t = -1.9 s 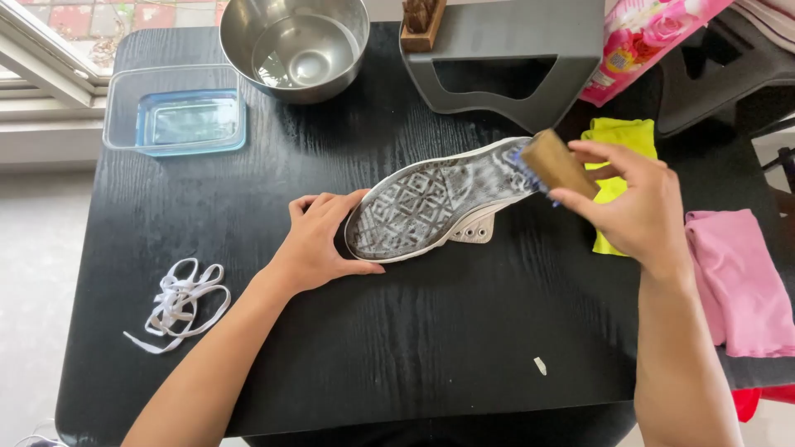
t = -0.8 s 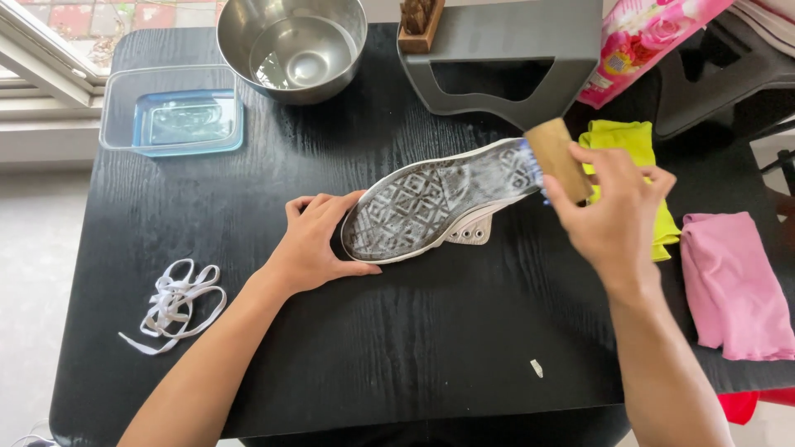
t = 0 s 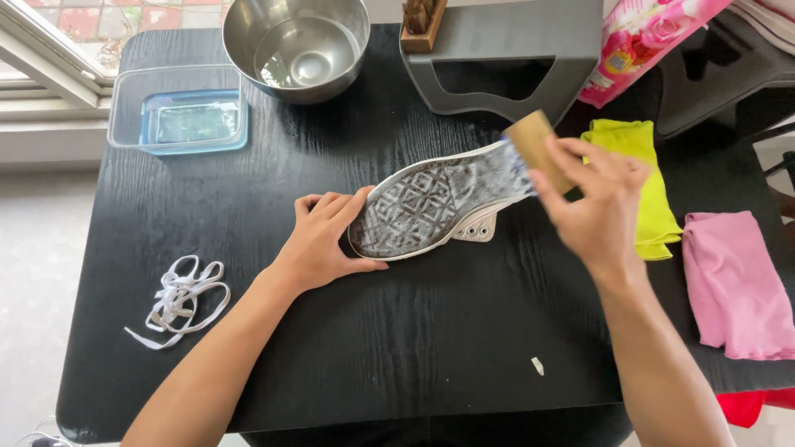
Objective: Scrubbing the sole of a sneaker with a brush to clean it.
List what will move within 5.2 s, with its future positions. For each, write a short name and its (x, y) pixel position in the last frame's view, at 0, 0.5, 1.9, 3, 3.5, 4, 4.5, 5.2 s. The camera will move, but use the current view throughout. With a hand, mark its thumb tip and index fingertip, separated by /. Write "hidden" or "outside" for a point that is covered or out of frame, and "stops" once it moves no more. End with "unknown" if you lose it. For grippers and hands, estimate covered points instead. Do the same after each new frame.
wooden scrub brush with blue and white bristles: (547, 158) (545, 167) (581, 159) (570, 168) (576, 158) (554, 177) (582, 160) (570, 156)
right hand: (531, 173)/(545, 144) (534, 185)/(539, 149) (567, 175)/(594, 137) (556, 187)/(576, 141) (562, 174)/(593, 135) (539, 199)/(568, 142) (567, 176)/(594, 146) (557, 170)/(576, 142)

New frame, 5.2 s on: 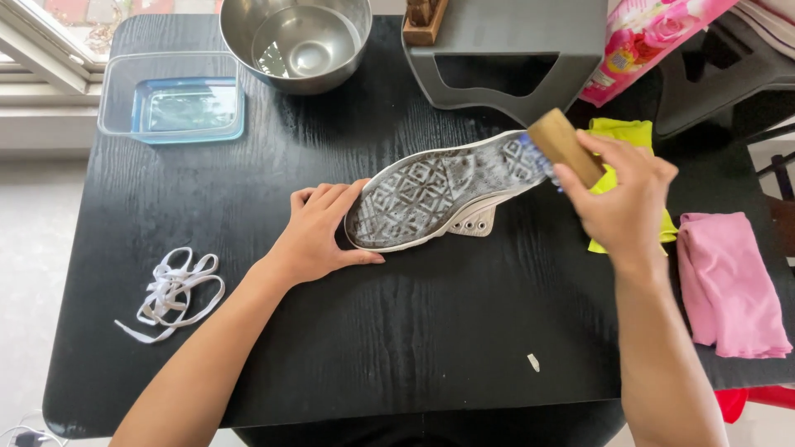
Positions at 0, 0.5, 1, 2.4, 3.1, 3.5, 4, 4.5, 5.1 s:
wooden scrub brush with blue and white bristles: (571, 154) (533, 159) (553, 147) (524, 158) (567, 150) (565, 149) (523, 162) (602, 147) (604, 150)
right hand: (558, 168)/(577, 140) (520, 174)/(528, 142) (546, 158)/(554, 125) (516, 186)/(524, 151) (556, 173)/(571, 134) (554, 173)/(567, 133) (517, 189)/(520, 152) (599, 156)/(608, 128) (611, 162)/(604, 130)

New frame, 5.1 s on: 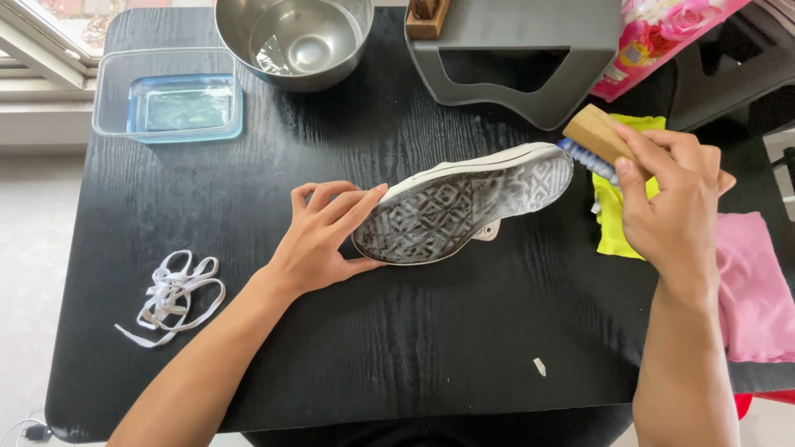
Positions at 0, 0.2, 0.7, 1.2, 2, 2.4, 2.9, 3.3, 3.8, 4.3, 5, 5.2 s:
white canvas sneaker: (460, 202) (463, 205) (455, 194) stops
wooden scrub brush with blue and white bristles: (616, 149) (607, 153) (578, 153) (536, 164) (534, 165) (581, 152) (561, 155) (565, 150) (528, 159) (534, 165) (591, 148) (555, 162)
right hand: (624, 162)/(616, 128) (616, 165)/(605, 132) (570, 178)/(582, 137) (539, 188)/(534, 152) (537, 191)/(535, 154) (582, 170)/(586, 133) (561, 172)/(562, 140) (562, 169)/(568, 137) (525, 188)/(528, 153) (529, 189)/(532, 156) (584, 163)/(599, 129) (552, 188)/(557, 146)

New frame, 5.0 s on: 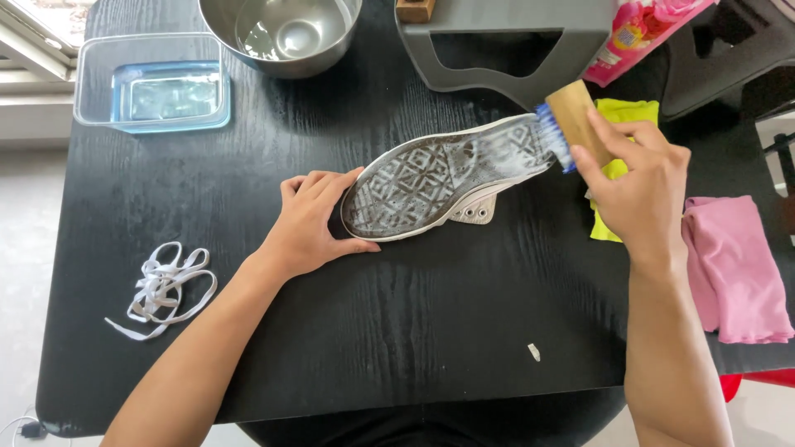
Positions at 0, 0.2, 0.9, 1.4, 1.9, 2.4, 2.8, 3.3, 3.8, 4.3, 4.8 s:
wooden scrub brush with blue and white bristles: (584, 130) (547, 146) (557, 145) (598, 130) (581, 130) (542, 150) (536, 154) (573, 147) (580, 136) (587, 131) (579, 144)
right hand: (577, 146)/(592, 111) (545, 172)/(550, 129) (545, 174)/(570, 124) (590, 148)/(615, 112) (574, 148)/(598, 110) (537, 175)/(547, 130) (530, 179)/(540, 132) (562, 169)/(579, 128) (571, 157)/(593, 121) (582, 148)/(599, 115) (571, 162)/(590, 132)

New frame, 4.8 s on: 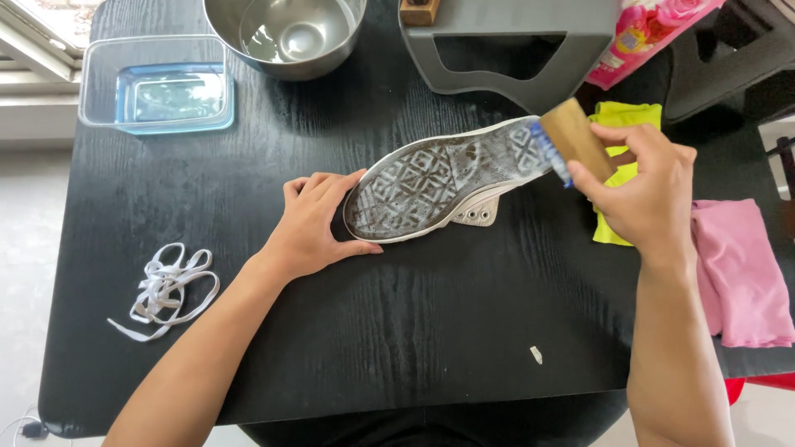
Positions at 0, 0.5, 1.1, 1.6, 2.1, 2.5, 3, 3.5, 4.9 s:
wooden scrub brush with blue and white bristles: (581, 147) (570, 140) (579, 138) (564, 150) (610, 127) (591, 134) (558, 146) (558, 141) (603, 127)
right hand: (574, 165)/(593, 134) (556, 161)/(578, 130) (572, 156)/(592, 124) (557, 173)/(572, 136) (606, 140)/(625, 111) (586, 150)/(604, 121) (550, 167)/(565, 128) (547, 163)/(565, 122) (597, 142)/(618, 111)

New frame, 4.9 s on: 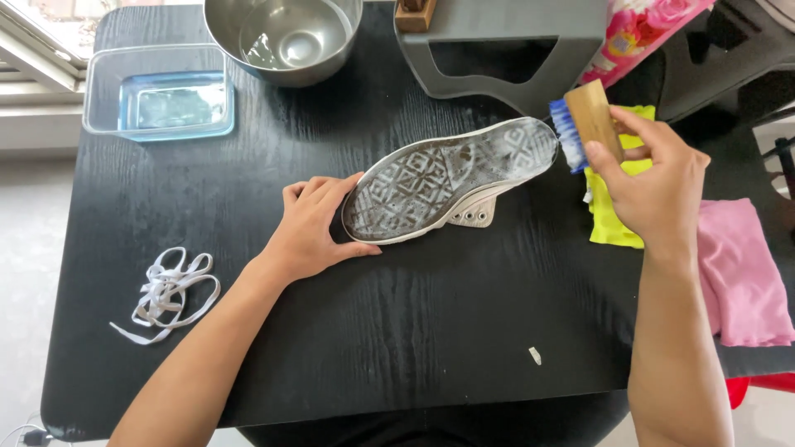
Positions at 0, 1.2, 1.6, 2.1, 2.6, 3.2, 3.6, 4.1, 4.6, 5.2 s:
wooden scrub brush with blue and white bristles: (596, 129) (574, 139) (588, 131) (563, 144) (581, 134) (570, 141) (582, 132) (563, 134) (543, 140) (579, 130)
right hand: (591, 144)/(610, 113) (565, 157)/(578, 118) (588, 146)/(594, 110) (563, 163)/(566, 124) (576, 158)/(594, 115) (561, 166)/(579, 127) (577, 149)/(591, 114) (562, 152)/(578, 112) (540, 162)/(558, 120) (571, 146)/(593, 116)

